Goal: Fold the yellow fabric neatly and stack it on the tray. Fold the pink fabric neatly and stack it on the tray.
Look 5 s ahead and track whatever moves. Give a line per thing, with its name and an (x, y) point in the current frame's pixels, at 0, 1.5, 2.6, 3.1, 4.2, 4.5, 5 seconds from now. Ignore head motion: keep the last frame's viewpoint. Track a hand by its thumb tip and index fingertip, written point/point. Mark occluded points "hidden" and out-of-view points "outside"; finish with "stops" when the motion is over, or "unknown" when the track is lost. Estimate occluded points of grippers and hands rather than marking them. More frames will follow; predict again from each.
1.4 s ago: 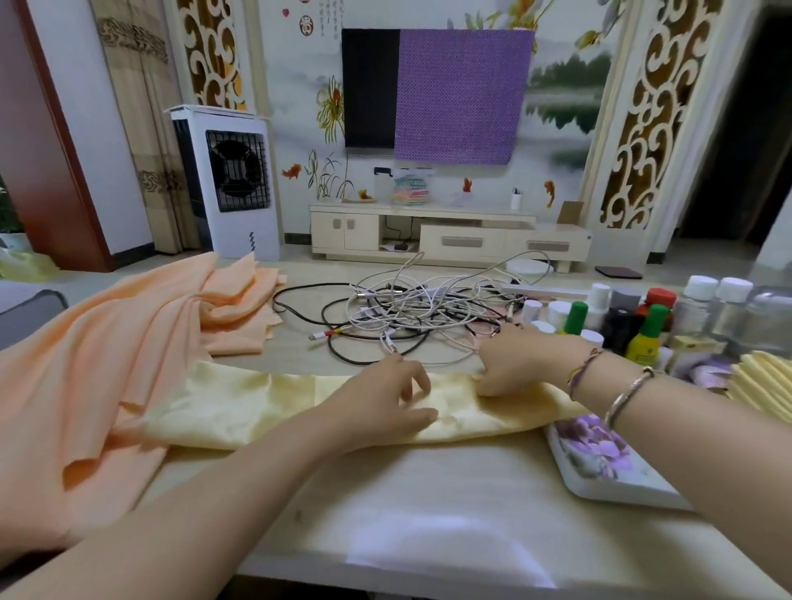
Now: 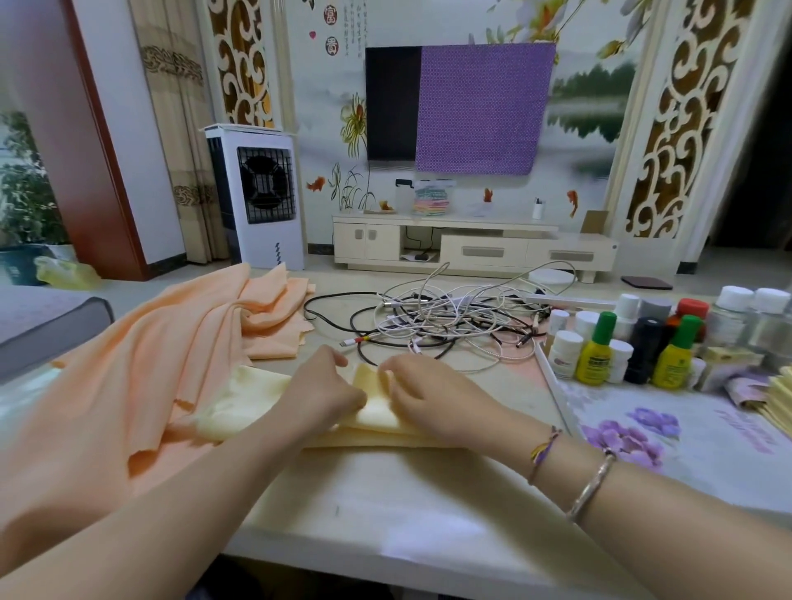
yellow satin fabric: (359, 408) (421, 416) (455, 381) (754, 333) outside outside outside
peach-pink fabric: (155, 371) (155, 371) (155, 371) (155, 371) (155, 371) (155, 371) (180, 364)
left hand: (361, 393)/(347, 362) (418, 347)/(409, 350) (477, 399)/(482, 374) (684, 287)/(703, 298) (727, 375)/(729, 375) (572, 367)/(590, 364) (192, 372)/(184, 330)
right hand: (389, 381)/(378, 369) (436, 345)/(422, 347) (452, 362)/(451, 355) (741, 307)/(720, 314) outside (683, 334)/(653, 305) (295, 378)/(283, 359)

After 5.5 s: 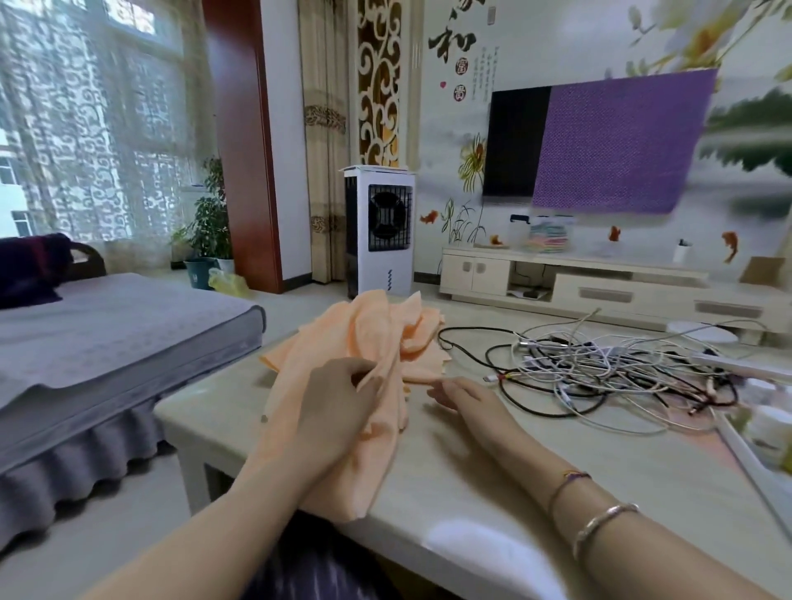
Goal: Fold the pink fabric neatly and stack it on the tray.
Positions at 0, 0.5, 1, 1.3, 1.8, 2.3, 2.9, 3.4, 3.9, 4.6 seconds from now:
peach-pink fabric: (365, 377) (541, 435) (627, 456) (638, 447) (789, 488) (769, 495) (756, 501) (621, 399) (573, 175) (617, 416)
left hand: (377, 369)/(385, 364) (505, 394)/(519, 370) (575, 474)/(562, 427) (574, 431)/(564, 436) (720, 419)/(668, 364) (691, 401)/(700, 404) (561, 374)/(578, 359) (488, 334)/(496, 350) (451, 201)/(490, 165) (414, 391)/(410, 408)
right hand: (443, 383)/(428, 386) (545, 402)/(531, 397) (608, 442)/(612, 422) (629, 500)/(642, 485) (697, 393)/(712, 403) (691, 431)/(695, 347) (775, 438)/(762, 408) (697, 384)/(693, 387) (645, 186)/(615, 142) (753, 423)/(747, 436)

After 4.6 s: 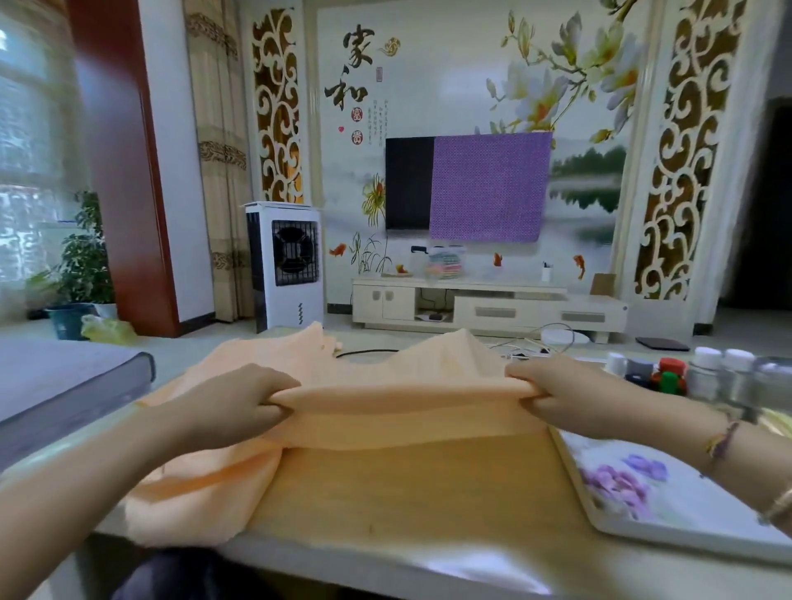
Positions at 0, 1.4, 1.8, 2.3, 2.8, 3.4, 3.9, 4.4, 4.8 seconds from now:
peach-pink fabric: (408, 396) (374, 479) (375, 474) (342, 483) (336, 466) (377, 480) (403, 469) stops
left hand: (285, 407)/(279, 422) (284, 384)/(259, 388) (290, 422)/(276, 399) (242, 403)/(199, 409) (229, 378)/(204, 401) (342, 423)/(328, 416) (348, 435)/(354, 433) (350, 432)/(354, 430) (356, 435)/(365, 434)
right hand: (521, 393)/(518, 403) (388, 425)/(390, 418) (396, 422)/(399, 420) (366, 418)/(368, 415) (364, 392)/(366, 392) (377, 400)/(379, 383) (500, 462)/(521, 444) (590, 458)/(565, 465) (580, 505)/(543, 487)

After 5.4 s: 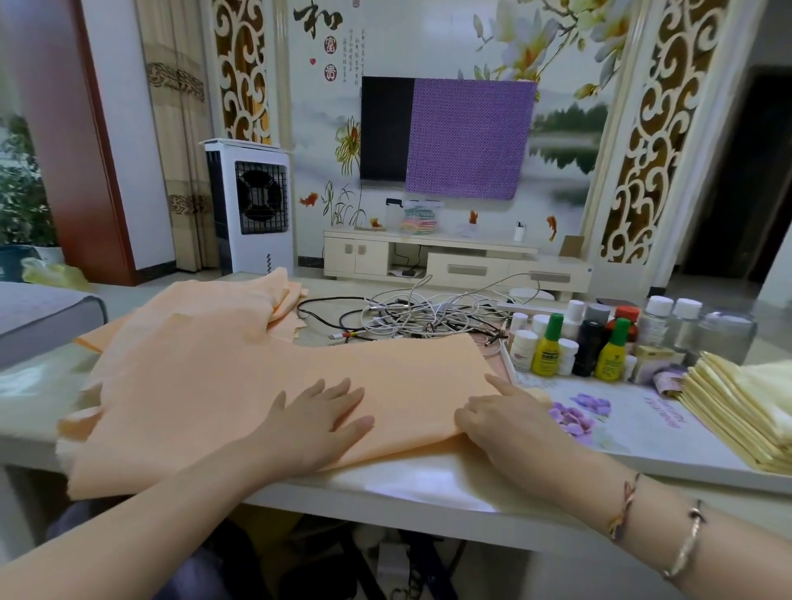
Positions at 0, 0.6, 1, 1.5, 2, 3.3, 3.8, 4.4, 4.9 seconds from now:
peach-pink fabric: (359, 396) (336, 381) (319, 425) (311, 428) (301, 431) (460, 395) (407, 393) (410, 403) (407, 403)
left hand: (372, 419)/(366, 385) (268, 421)/(318, 394) (243, 401)/(234, 405) (223, 396)/(210, 396) (235, 405)/(225, 408) (449, 370)/(452, 366) (524, 414)/(512, 378) (426, 379)/(416, 385) (401, 398)/(398, 389)
right hand: (508, 457)/(490, 452) (463, 370)/(437, 371) (450, 373)/(454, 385) (394, 359)/(396, 349) (404, 372)/(402, 365) (534, 358)/(552, 366) (507, 329)/(519, 330) (462, 356)/(456, 348) (428, 402)/(424, 369)

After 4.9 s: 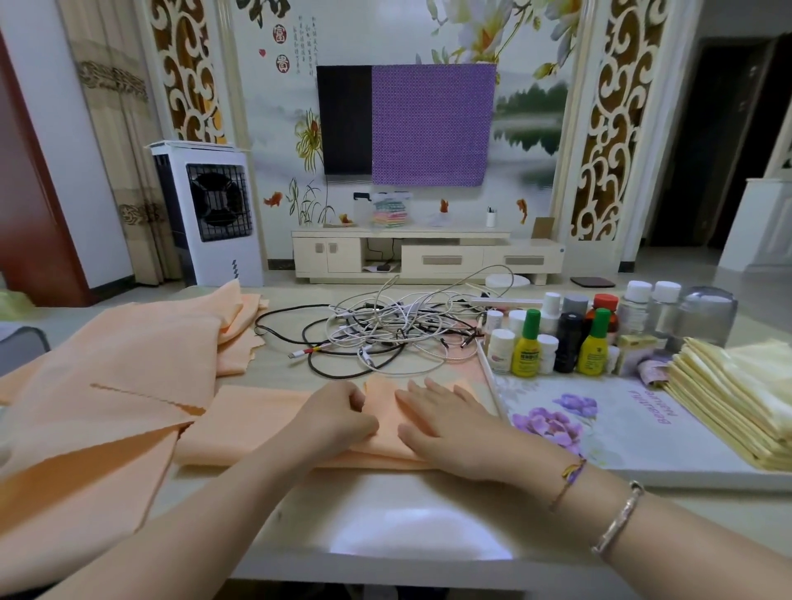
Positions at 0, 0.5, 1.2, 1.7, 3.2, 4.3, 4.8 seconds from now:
peach-pink fabric: (377, 427) (345, 433) (301, 434) (344, 420) (452, 385) (789, 371) (757, 382)
left hand: (371, 422)/(366, 412) (355, 414)/(352, 399) (261, 410)/(217, 408) (326, 317)/(310, 316) (443, 430)/(453, 341) (710, 358)/(708, 357) (690, 357)/(691, 362)
right hand: (400, 425)/(394, 385) (363, 421)/(358, 379) (350, 438)/(355, 389) (360, 424)/(364, 382) (460, 354)/(461, 349) outside/(790, 329) (729, 371)/(704, 346)

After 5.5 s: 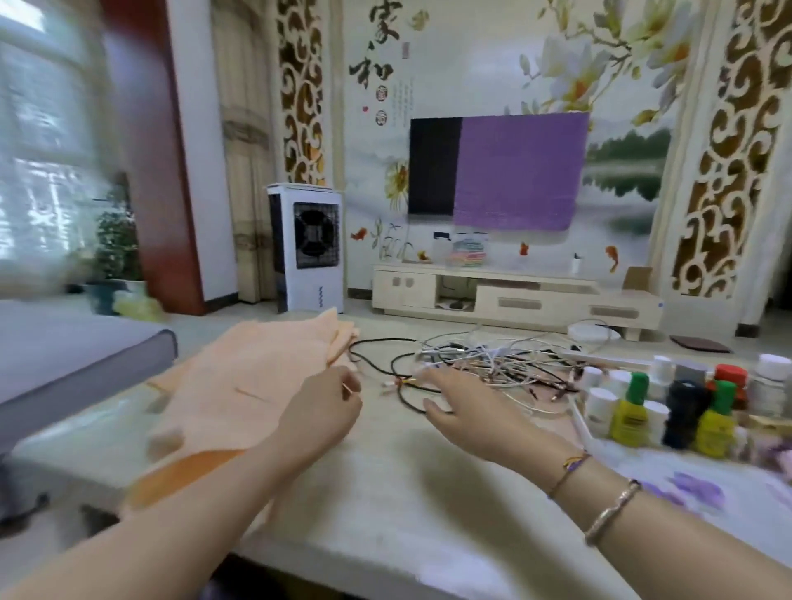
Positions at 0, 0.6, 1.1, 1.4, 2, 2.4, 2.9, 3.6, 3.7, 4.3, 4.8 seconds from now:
peach-pink fabric: (254, 377) (253, 376) (334, 406) (373, 397) (365, 399) (366, 386) (415, 396) (422, 472) (427, 460) (411, 442) (410, 437)
left hand: (352, 396)/(359, 389) (277, 393)/(284, 381) (361, 386)/(336, 340) (390, 418)/(386, 386) (385, 457)/(379, 419) (363, 456)/(377, 422) (280, 363)/(295, 381) (345, 414)/(334, 429) (346, 422)/(336, 432) (339, 422)/(299, 420) (377, 431)/(355, 433)
right hand: (423, 395)/(413, 369) (311, 423)/(333, 377) (486, 333)/(470, 332) (478, 354)/(482, 320) (411, 512)/(411, 462) (465, 412)/(454, 405) (572, 391)/(567, 394) (492, 470)/(459, 454) (493, 460)/(469, 443) (520, 394)/(511, 356) (510, 373)/(495, 355)

